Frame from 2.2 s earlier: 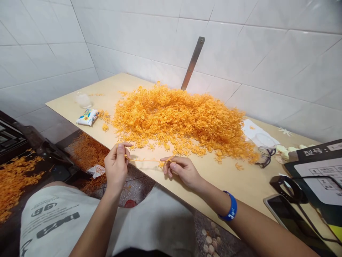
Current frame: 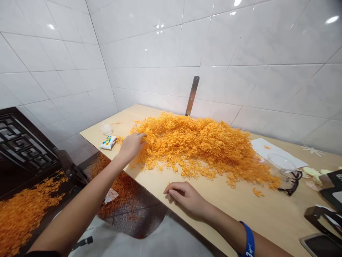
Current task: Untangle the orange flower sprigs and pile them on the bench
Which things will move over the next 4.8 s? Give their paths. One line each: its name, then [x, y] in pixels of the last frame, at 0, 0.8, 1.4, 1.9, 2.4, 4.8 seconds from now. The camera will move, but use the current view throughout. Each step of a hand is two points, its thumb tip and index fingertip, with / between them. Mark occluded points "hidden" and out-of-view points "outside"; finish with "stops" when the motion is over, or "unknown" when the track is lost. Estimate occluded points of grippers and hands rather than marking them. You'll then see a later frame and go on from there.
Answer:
tangled orange flower sprigs: hidden hidden hidden hidden [170, 111] [166, 218]
left hand: [145, 141]/[148, 135] [154, 134]/[146, 122] [151, 138]/[144, 132] [150, 138]/[145, 133] [150, 138]/[145, 135] [161, 190]/[164, 167]
right hand: [167, 191]/[165, 197] [164, 128]/[168, 124] [165, 105]/[160, 104] [168, 122]/[170, 119] [177, 94]/[177, 92] unknown

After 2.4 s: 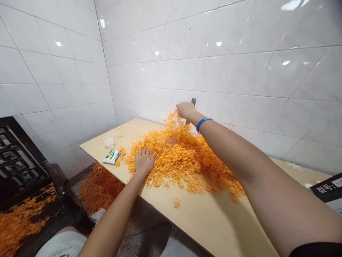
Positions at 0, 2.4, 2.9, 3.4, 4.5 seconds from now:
tangled orange flower sprigs: [173, 127] [185, 236] [192, 238] [196, 235] [197, 226]
left hand: [155, 153]/[149, 149] [179, 205]/[176, 182] [174, 190]/[175, 188] [177, 185]/[176, 190] [184, 203]/[183, 203]

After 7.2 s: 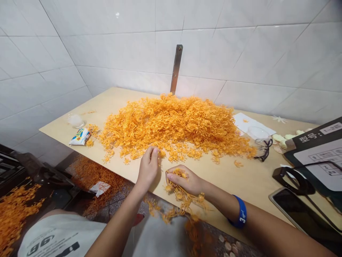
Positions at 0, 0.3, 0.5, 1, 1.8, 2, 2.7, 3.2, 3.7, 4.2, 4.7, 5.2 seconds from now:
tangled orange flower sprigs: [182, 200] [183, 198] [182, 191] [179, 194] [184, 202] [185, 205] [177, 204] [177, 201] [179, 206] [179, 202] [177, 205] [171, 206]
left hand: [157, 147]/[160, 153] [162, 145]/[168, 138] [159, 150]/[165, 147] [169, 163]/[167, 163] [150, 143]/[150, 150] [147, 148]/[151, 149] [158, 174]/[162, 164] [152, 152]/[158, 158] [173, 149]/[180, 148] [180, 163]/[186, 164] [171, 164]/[178, 160] [173, 163]/[182, 163]
right hand: [166, 177]/[176, 186] [174, 159]/[172, 170] [173, 157]/[170, 165] [170, 159]/[168, 163] [174, 165]/[180, 175] [172, 179]/[178, 188] [168, 170]/[172, 183] [169, 171]/[178, 184] [167, 176]/[179, 182] [162, 174]/[167, 177] [164, 171]/[175, 181] [165, 169]/[166, 175]

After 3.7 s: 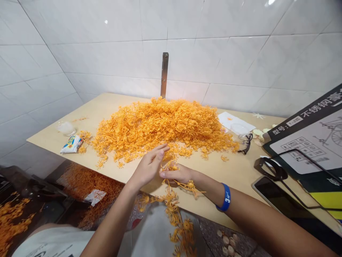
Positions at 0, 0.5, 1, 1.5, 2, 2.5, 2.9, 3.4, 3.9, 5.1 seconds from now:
tangled orange flower sprigs: [172, 201] [173, 198] [170, 201] [165, 202] [167, 206] [169, 205] [172, 213] [173, 221] [155, 212] [145, 209]
short bare orange stem: hidden hidden hidden hidden hidden hidden hidden [188, 161] hidden [146, 219]
left hand: [164, 148]/[171, 148] [171, 161]/[177, 161] [163, 163]/[170, 158] [165, 161]/[174, 161] [150, 149]/[155, 157] [155, 156]/[159, 153] [184, 182]/[182, 182] [188, 179]/[186, 172] [199, 197]/[198, 208] [147, 211]/[151, 208]
right hand: [160, 174]/[172, 179] [156, 173]/[161, 176] [157, 170]/[168, 179] [158, 168]/[160, 174] [159, 172]/[168, 184] [171, 150]/[168, 158] [172, 149]/[165, 155] [200, 123]/[199, 133] [214, 112]/[220, 121] [157, 212]/[158, 226]

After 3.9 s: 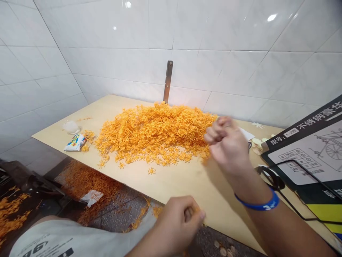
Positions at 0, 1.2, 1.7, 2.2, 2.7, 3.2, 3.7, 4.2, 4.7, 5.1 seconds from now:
tangled orange flower sprigs: [152, 214] [142, 212] [135, 206] [121, 225] [162, 202] [161, 206] [156, 204] [166, 202] [165, 204] [164, 205]
short bare orange stem: hidden [145, 218] outside hidden hidden hidden hidden hidden hidden hidden
left hand: [197, 202]/[194, 212] [144, 215]/[148, 211] [139, 209]/[138, 198] [139, 210]/[144, 206] [151, 177]/[152, 178] unknown
right hand: [213, 121]/[218, 129] [156, 212]/[156, 225] [119, 82]/[95, 40] [140, 231]/[132, 186] [153, 180]/[152, 183] [152, 197]/[161, 205] [167, 182]/[154, 194] [160, 171]/[165, 186] [161, 171]/[170, 184] [163, 172]/[172, 185]

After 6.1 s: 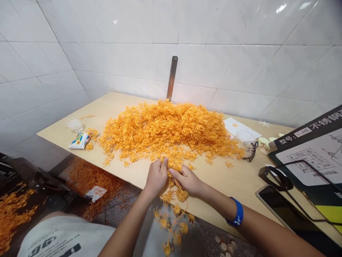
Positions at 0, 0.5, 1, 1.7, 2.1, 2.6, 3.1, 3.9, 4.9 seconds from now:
tangled orange flower sprigs: [175, 200] [180, 204] [178, 197] [178, 198] [178, 204] [181, 210] [181, 206] stops
left hand: [167, 159]/[163, 172] [161, 154]/[161, 165] [167, 159]/[167, 151] [169, 158]/[169, 147] [170, 160]/[177, 153] [153, 145]/[159, 147] [171, 156]/[179, 157] [161, 155]/[165, 150] [162, 168]/[164, 172]
right hand: [167, 170]/[177, 183] [178, 177]/[188, 189] [177, 168]/[174, 172] [176, 174]/[174, 172] [171, 179]/[173, 187] [172, 184]/[178, 193] [174, 171]/[178, 183] [179, 165]/[178, 176] [182, 167]/[179, 175]

